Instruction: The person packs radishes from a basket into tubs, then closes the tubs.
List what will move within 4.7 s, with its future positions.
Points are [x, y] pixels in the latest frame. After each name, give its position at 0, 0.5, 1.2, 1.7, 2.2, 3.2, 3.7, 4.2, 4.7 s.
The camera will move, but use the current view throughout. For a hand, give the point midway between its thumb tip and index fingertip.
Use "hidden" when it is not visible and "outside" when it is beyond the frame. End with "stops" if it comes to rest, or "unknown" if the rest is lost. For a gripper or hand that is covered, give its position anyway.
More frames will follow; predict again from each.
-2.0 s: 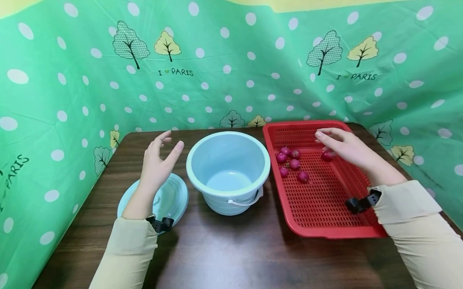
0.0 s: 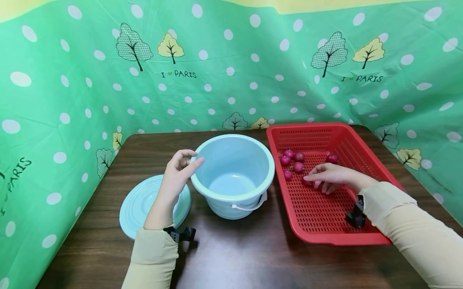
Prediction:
red radish: [307, 181] [307, 181] [309, 181] [309, 173] [308, 164] [303, 148] [299, 141] [289, 135] [275, 136]
right hand: [314, 178] [314, 181] [315, 180] [315, 172] [316, 164] [311, 148] [306, 141] [297, 135] [280, 136]

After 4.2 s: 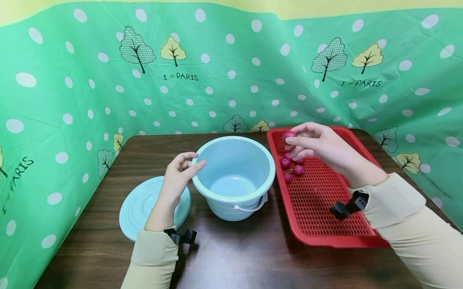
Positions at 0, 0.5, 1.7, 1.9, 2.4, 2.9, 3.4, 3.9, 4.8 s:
red radish: [289, 137] [275, 138] [246, 150] [239, 156] hidden hidden hidden hidden hidden
right hand: [297, 137] [280, 138] [252, 150] [252, 151] [262, 146] [281, 146] [289, 153] [294, 160] [293, 173]

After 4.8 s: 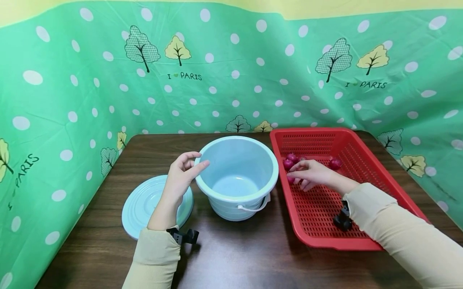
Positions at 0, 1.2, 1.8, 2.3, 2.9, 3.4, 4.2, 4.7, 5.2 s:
red radish: [292, 178] [291, 177] [290, 169] [290, 157] [291, 145] [289, 139] [265, 143] [253, 150] hidden
right hand: [296, 174] [294, 179] [295, 170] [296, 158] [298, 145] [296, 139] [271, 144] [259, 151] [263, 151]

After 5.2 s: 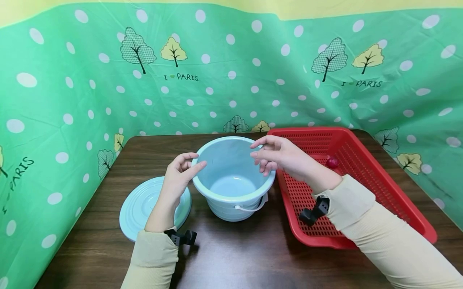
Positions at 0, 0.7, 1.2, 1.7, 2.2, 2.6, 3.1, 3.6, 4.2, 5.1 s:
red radish with green stem: [299, 170] [299, 170] [299, 170] [299, 170] [299, 170] [299, 170] [299, 171] [301, 171] [301, 169] [299, 157]
right hand: [260, 151] [277, 148] [288, 145] [298, 147] [301, 157] [303, 162] [304, 165] [307, 170] [305, 171] [304, 158]

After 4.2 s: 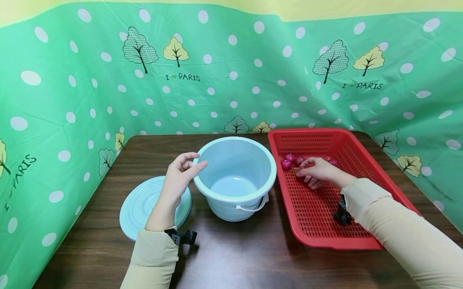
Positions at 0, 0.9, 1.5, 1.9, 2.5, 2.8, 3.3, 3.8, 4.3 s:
red radish with green stem: [302, 170] [300, 158] [299, 148] [295, 144] [283, 142] [274, 144] [261, 149] [219, 183] [219, 183]
right hand: [306, 172] [305, 159] [304, 147] [300, 143] [287, 142] [277, 144] [267, 148] [269, 150] [277, 143]

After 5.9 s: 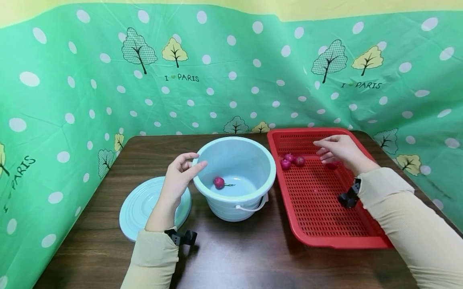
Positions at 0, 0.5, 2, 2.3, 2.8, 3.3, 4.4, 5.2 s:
red radish: [331, 164] [331, 164] [329, 165] [329, 159] [324, 145] [311, 138] [268, 147] [243, 170]
right hand: [324, 142] [331, 150] [334, 171] [331, 164] [333, 144] [316, 138] [273, 150] [260, 159]

